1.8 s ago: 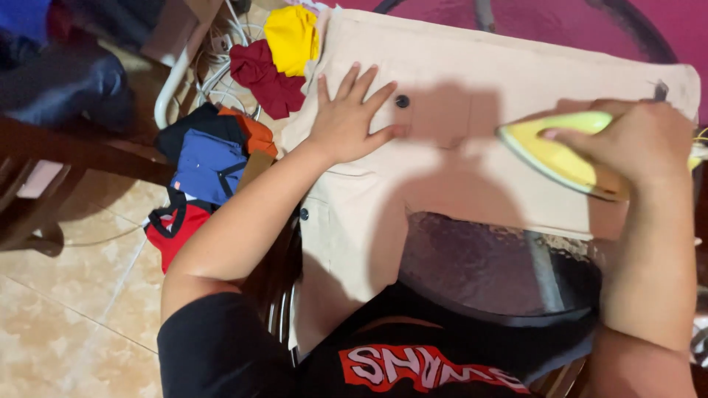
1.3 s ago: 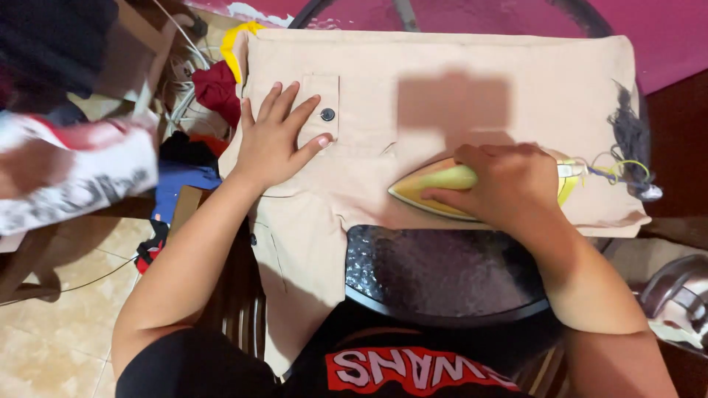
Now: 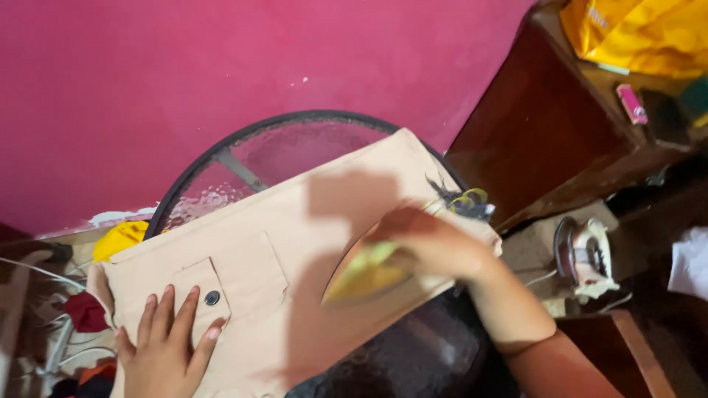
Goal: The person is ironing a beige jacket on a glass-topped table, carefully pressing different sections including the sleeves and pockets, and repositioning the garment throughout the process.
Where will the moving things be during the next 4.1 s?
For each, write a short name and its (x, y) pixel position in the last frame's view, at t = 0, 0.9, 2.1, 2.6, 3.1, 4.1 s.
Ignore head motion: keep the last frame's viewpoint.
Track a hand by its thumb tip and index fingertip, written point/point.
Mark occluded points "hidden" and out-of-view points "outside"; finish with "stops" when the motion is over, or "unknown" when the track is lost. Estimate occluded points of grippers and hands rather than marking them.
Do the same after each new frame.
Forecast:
yellow clothes iron: (382, 265) (343, 305) (346, 311) (353, 302) (361, 293) (367, 272)
beige jacket: (277, 282) (277, 292) (273, 306) (282, 304) stops
left hand: (216, 332)/(194, 291) (225, 328)/(199, 292) (225, 331)/(199, 295) (231, 335)/(204, 300) (223, 331)/(198, 296) (224, 331)/(198, 296)
right hand: (381, 260)/(362, 243) (369, 322)/(354, 284) (363, 316)/(367, 313) (384, 293)/(393, 293) (377, 291)/(361, 273) (380, 264)/(373, 245)

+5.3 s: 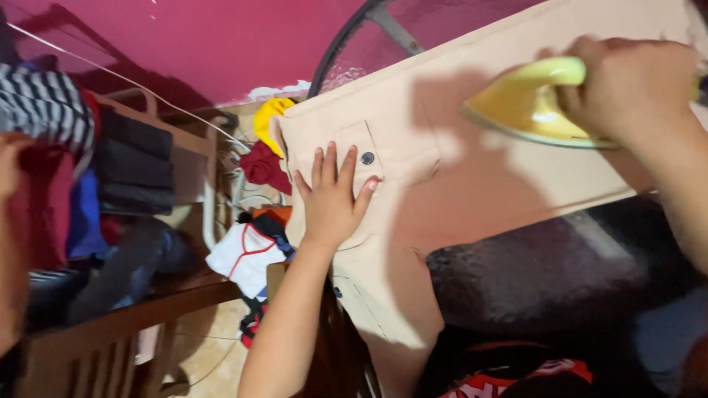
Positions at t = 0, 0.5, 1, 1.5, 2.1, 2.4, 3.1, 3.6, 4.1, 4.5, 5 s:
yellow clothes iron: (548, 102) (541, 82) (560, 148) (546, 52) (583, 48) (578, 72) (541, 35) outside (664, 51) (510, 50) (525, 53)
beige jacket: (431, 166) (429, 167) (431, 158) (442, 162) (436, 165) (435, 166) (446, 166) (516, 157) (560, 181) (555, 177) (536, 150)
left hand: (374, 182)/(355, 148) (372, 180)/(353, 148) (369, 181)/(352, 148) (369, 173)/(354, 142) (377, 177)/(360, 145) (376, 177)/(358, 145) (402, 206)/(384, 144) (505, 195)/(496, 127) (566, 217)/(572, 167) (540, 312)/(549, 234) (455, 54)/(441, 12)
right hand: (555, 90)/(553, 59) (533, 44)/(547, 37) (546, 134)/(552, 118) (541, 34)/(570, 10) (591, 35)/(625, 14) (586, 50)/(621, 33) (545, 16)/outside outside outside (526, 20)/outside (526, 17)/(555, 3)

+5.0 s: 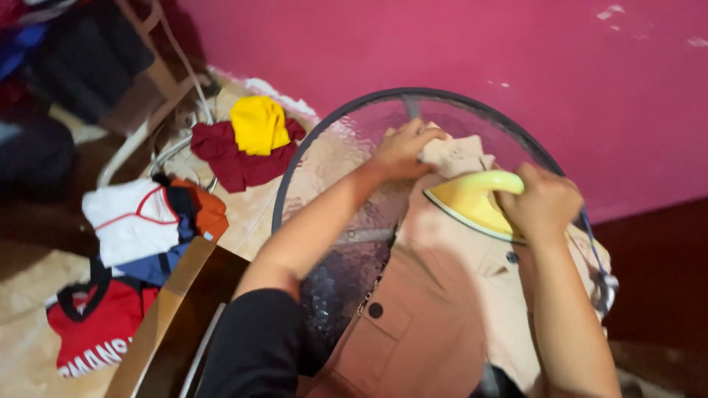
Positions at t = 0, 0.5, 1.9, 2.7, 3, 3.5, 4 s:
yellow clothes iron: (487, 203) (480, 210) (474, 207) (482, 178) (499, 153) (501, 141) (464, 203)
beige jacket: (459, 276) (465, 273) (448, 294) (447, 277) (450, 263) (451, 238) (441, 254)
left hand: (441, 172)/(447, 139) (435, 179)/(439, 132) (434, 175)/(436, 123) (427, 145)/(427, 136) (440, 243)/(454, 215) (388, 346)/(412, 294) (387, 335)/(407, 299)
right hand: (499, 182)/(520, 185) (496, 192)/(507, 193) (418, 214)/(452, 210) (425, 175)/(461, 180) (445, 147)/(481, 142) (449, 132)/(485, 128) (416, 200)/(438, 159)

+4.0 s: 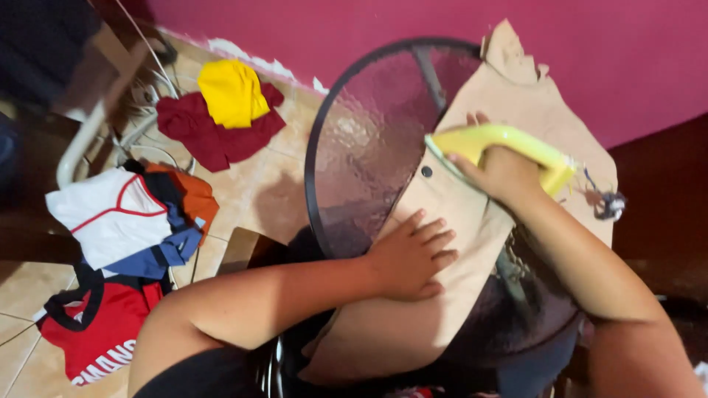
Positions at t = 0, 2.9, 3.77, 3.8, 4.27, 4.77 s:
yellow clothes iron: (503, 157) (549, 214) (558, 218) (561, 216) (560, 214) (499, 144)
beige jacket: (481, 210) (503, 257) (503, 257) (503, 257) (512, 247) (488, 232)
left hand: (441, 294)/(453, 257) outside outside outside (462, 311)/(471, 262) (453, 372)/(460, 296)
right hand: (454, 159)/(470, 113) (494, 214)/(507, 201) (501, 220)/(521, 195) (503, 219)/(522, 196) (505, 210)/(527, 200) (440, 139)/(474, 146)

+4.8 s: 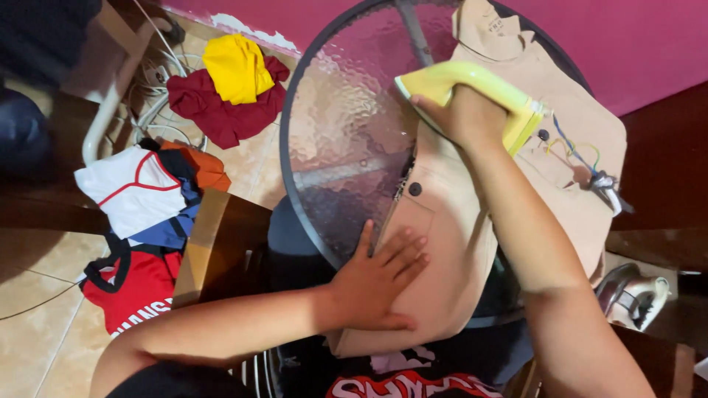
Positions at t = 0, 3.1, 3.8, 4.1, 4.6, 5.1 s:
yellow clothes iron: (473, 99) (483, 132) (483, 132) (483, 132) (478, 120) (496, 153)
beige jacket: (465, 193) (486, 194) (486, 194) (486, 194) (468, 202) (463, 208)
left hand: (417, 327)/(428, 256) outside/(329, 360) (401, 387)/(426, 348) (364, 369)/(364, 367) (354, 370)/(345, 350) outside
right hand: (411, 98)/(452, 105) (509, 331)/(523, 339) unknown

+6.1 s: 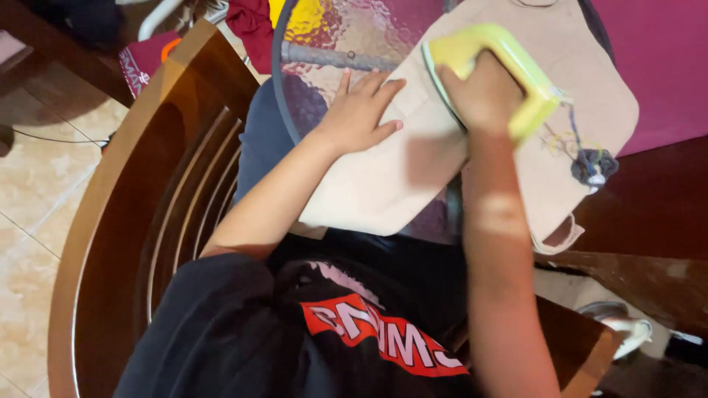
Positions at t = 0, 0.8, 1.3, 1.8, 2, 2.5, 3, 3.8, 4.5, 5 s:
yellow clothes iron: (489, 75) (439, 127) (434, 112) (428, 97) (426, 91) (434, 83) (437, 94) (404, 99) (419, 101) (428, 104)
beige jacket: (448, 133) (421, 173) (404, 144) (380, 96) (388, 72) (428, 49) (444, 53) (448, 56) (470, 60) (482, 59)
left hand: (400, 121)/(402, 79) (367, 128)/(372, 103) (338, 141)/(341, 106) (352, 129)/(350, 108) (329, 120)/(331, 126) (314, 119)/(322, 141) (313, 118)/(322, 141) (301, 124)/(267, 89) (306, 133)/(312, 110) (309, 133)/(319, 120)
right hand: (439, 62)/(474, 63) (414, 155)/(417, 124) unknown

